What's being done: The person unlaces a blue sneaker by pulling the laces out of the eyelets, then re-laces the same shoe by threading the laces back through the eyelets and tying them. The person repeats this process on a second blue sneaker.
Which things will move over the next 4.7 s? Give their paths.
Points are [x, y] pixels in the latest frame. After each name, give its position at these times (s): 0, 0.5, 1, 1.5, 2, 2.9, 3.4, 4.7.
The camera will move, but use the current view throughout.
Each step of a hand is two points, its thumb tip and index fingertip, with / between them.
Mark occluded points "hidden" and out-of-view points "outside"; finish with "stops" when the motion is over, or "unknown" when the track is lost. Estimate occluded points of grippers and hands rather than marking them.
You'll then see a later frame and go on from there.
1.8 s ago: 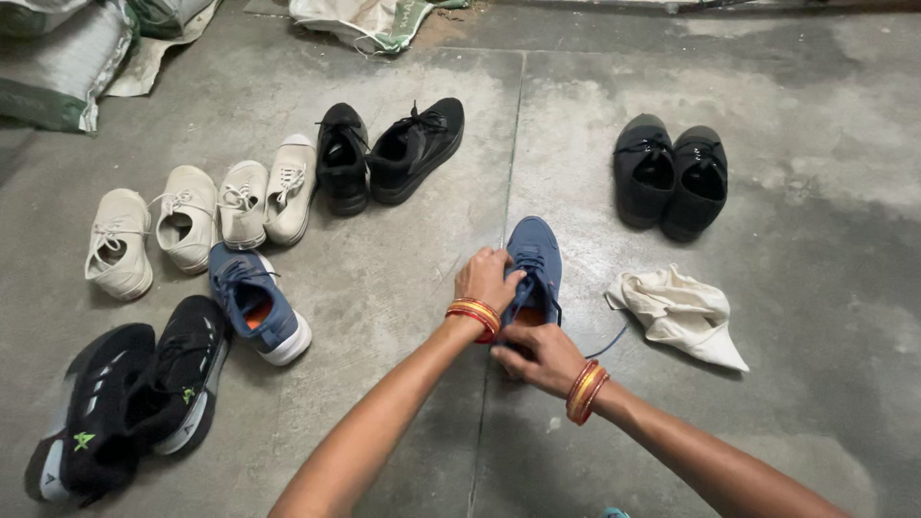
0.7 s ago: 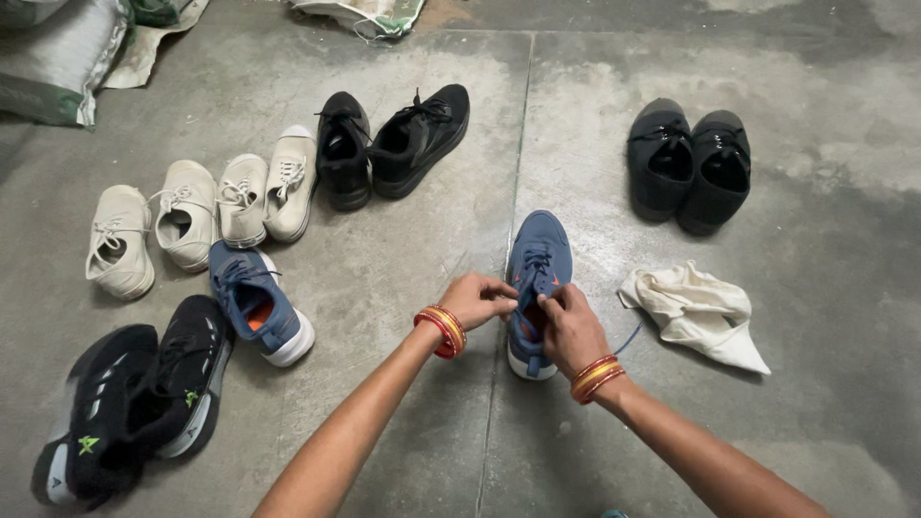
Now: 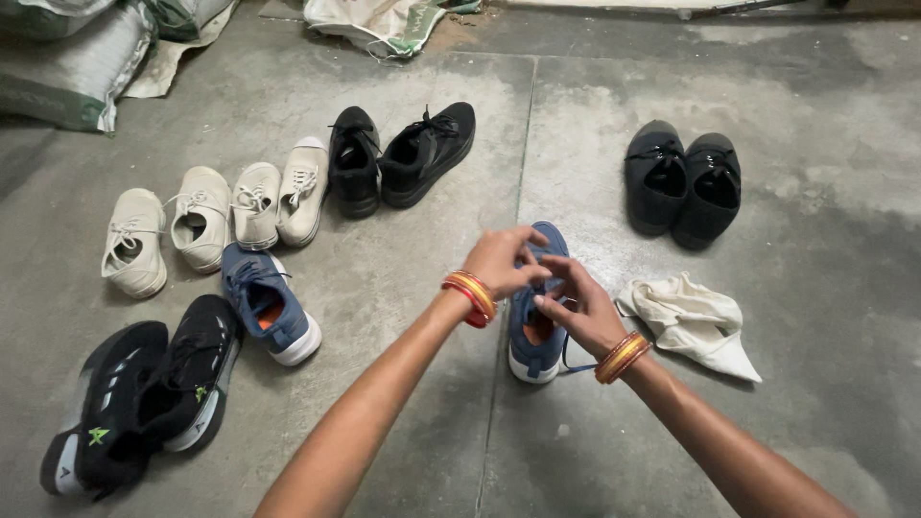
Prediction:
blue shoelace: [540, 285] [539, 286] [541, 283] [541, 285] [536, 281] [532, 278] [529, 274] [517, 281]
left hand: [545, 272]/[543, 243] [504, 251]/[500, 230] [533, 276]/[530, 256] [540, 279]/[537, 272] [515, 275]/[531, 254] [521, 287]/[514, 275] [514, 290]/[513, 280] [396, 227]/[404, 235]
right hand: [541, 301]/[544, 269] [579, 331]/[580, 332] [551, 288]/[553, 285] [535, 300]/[537, 282] [554, 279]/[547, 269] [546, 279]/[539, 273] [529, 283]/[533, 280] [546, 321]/[569, 280]

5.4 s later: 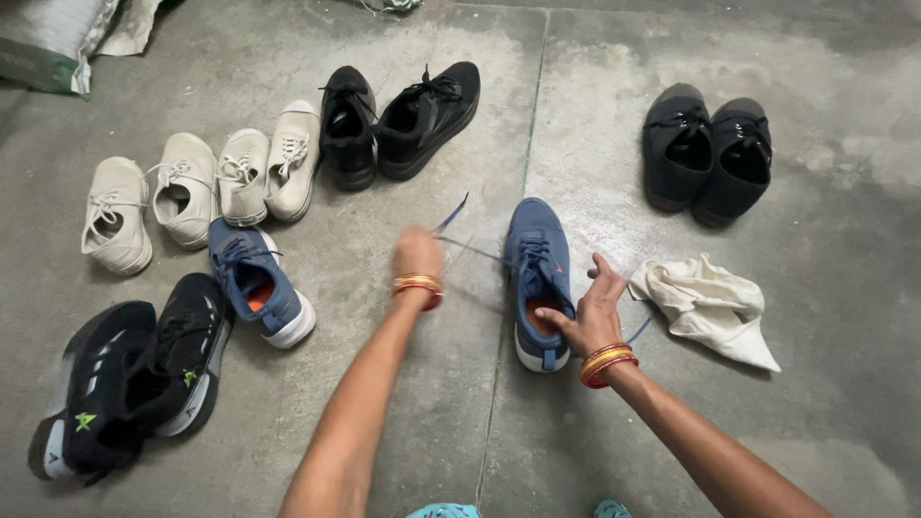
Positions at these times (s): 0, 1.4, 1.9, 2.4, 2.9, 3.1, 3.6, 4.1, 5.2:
blue sneaker with orange insole: [540, 285] [533, 290] [532, 297] [537, 297] [535, 299] [535, 300] [533, 299] [534, 306] [533, 286]
blue shoelace: [524, 259] [519, 268] [529, 270] [539, 272] [538, 271] [543, 269] [524, 270] [539, 276] [556, 276]
left hand: [426, 233]/[423, 237] [508, 305]/[499, 303] [503, 271]/[504, 269] [519, 274]/[515, 271] [521, 280]/[520, 277] [531, 283]/[525, 280] [395, 248]/[401, 239] [588, 202]/[582, 167] [555, 296]/[533, 294]
right hand: [538, 314]/[601, 255] [566, 307]/[601, 278] [548, 320]/[577, 296] [550, 323]/[577, 301] [551, 324]/[577, 302] [551, 323]/[576, 301] [550, 324]/[575, 302] [596, 229]/[576, 225] [602, 263]/[589, 265]

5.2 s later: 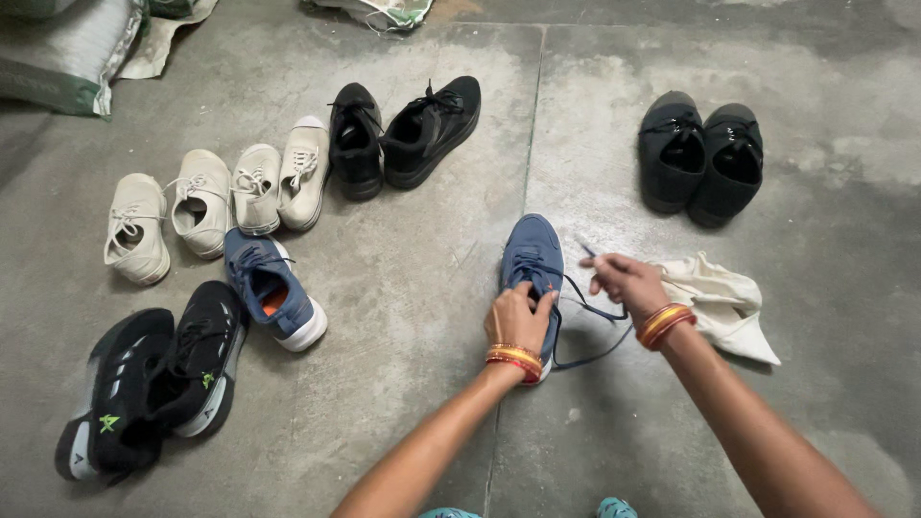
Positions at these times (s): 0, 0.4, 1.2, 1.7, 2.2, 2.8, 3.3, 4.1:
blue shoelace: [554, 278] [542, 287] [540, 277] [537, 274] [536, 272] [540, 279] [547, 276] [531, 280]
left hand: [552, 297]/[532, 296] [531, 301]/[518, 284] [522, 286]/[525, 284] [524, 285]/[527, 286] [525, 287]/[527, 285] [530, 287]/[532, 284] [537, 294]/[528, 291] [492, 292]/[486, 275]
right hand: [598, 264]/[585, 267] [551, 303]/[549, 291] [556, 284]/[550, 279] [547, 277]/[548, 277] [542, 284]/[547, 278] [549, 295]/[552, 289] [537, 298]/[555, 291] [533, 297]/[553, 288]

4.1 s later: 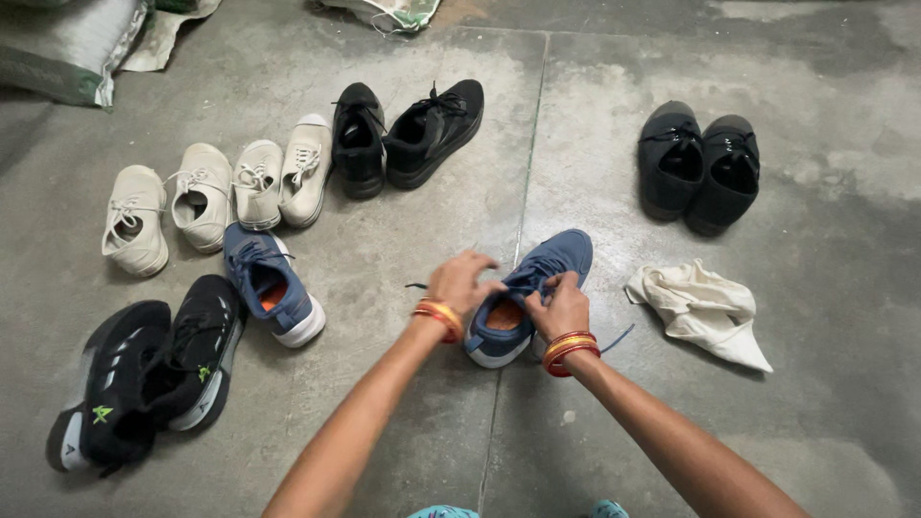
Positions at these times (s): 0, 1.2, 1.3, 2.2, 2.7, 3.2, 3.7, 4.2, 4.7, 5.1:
blue shoelace: [532, 276] [539, 273] [540, 268] [547, 278] [546, 276] [539, 281] [549, 287] [550, 285] [557, 288] [539, 276]
left hand: [494, 287]/[488, 270] [524, 280]/[514, 270] [522, 275]/[510, 269] [533, 297]/[517, 292] [530, 292]/[518, 285] [507, 234]/[491, 230] [567, 229]/[565, 217] [554, 269]/[550, 199] [540, 277]/[521, 276] [522, 286]/[519, 284]
right hand: [534, 293]/[554, 285] [528, 294]/[555, 300] [545, 293]/[561, 301] [566, 290]/[578, 273] [564, 299]/[575, 280] [542, 332]/[539, 324] [543, 276]/[543, 264] [554, 289]/[557, 250] [622, 241]/[626, 241] [547, 296]/[548, 286]

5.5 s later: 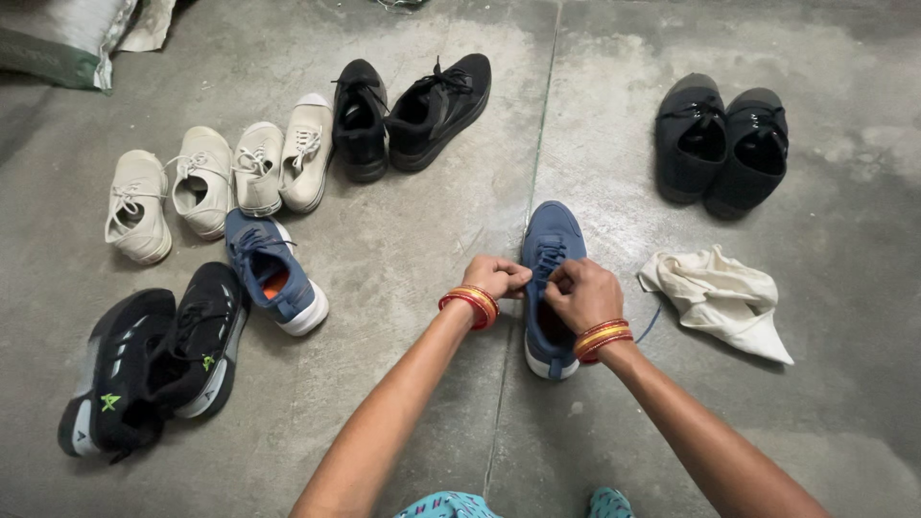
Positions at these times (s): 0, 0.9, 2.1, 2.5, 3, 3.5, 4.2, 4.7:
blue sneaker with orange insole: [551, 291] [544, 292] [543, 291] [543, 291] [543, 293] [548, 296] [535, 297] [535, 301]
blue shoelace: [547, 265] [529, 276] [540, 269] [545, 266] [547, 263] [548, 261] [541, 266] [543, 268]
left hand: [528, 273]/[527, 278] [445, 249]/[448, 250] [452, 246]/[456, 242] [525, 207]/[552, 166] [537, 268]/[522, 263] [520, 261]/[512, 266] [527, 257]/[515, 254] [551, 247]/[554, 237]
right hand: [551, 285]/[556, 279] [562, 316]/[596, 267] [571, 301]/[588, 299] [606, 206]/[616, 172] [559, 270]/[564, 273] [579, 266]/[575, 272] [575, 263]/[573, 267] [559, 263]/[558, 245]

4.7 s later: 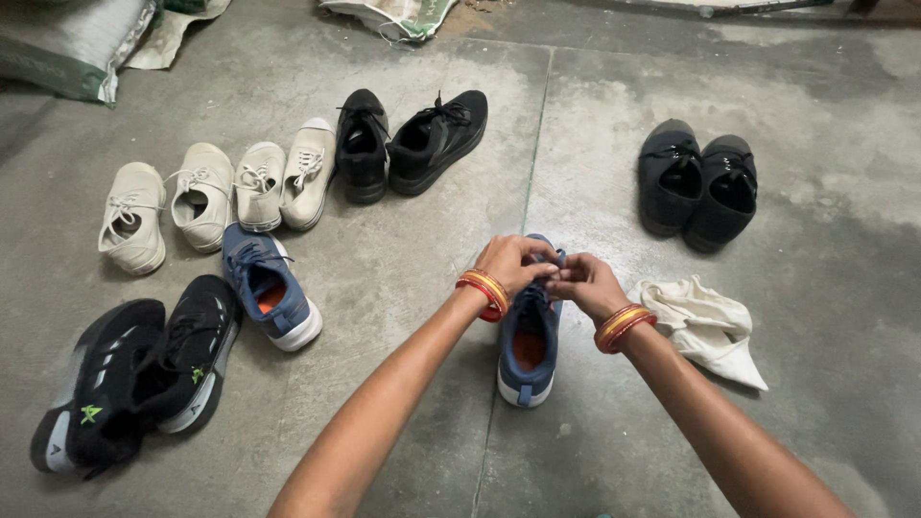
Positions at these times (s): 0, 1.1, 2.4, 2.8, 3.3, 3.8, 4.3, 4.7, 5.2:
left hand: [549, 268]/[551, 258] [442, 295]/[424, 288] [495, 298]/[487, 295] [505, 292]/[494, 288] [546, 258]/[533, 251] [537, 262]/[546, 246] [539, 282]/[529, 281] [537, 283]/[524, 282] [534, 286]/[520, 279]
right hand: [554, 284]/[554, 267] [627, 302]/[623, 306] [580, 314]/[577, 312] [593, 290]/[583, 288] [561, 244]/[574, 226] [540, 280]/[536, 277] [548, 277]/[548, 275] [547, 285]/[555, 270] [550, 291]/[541, 280]

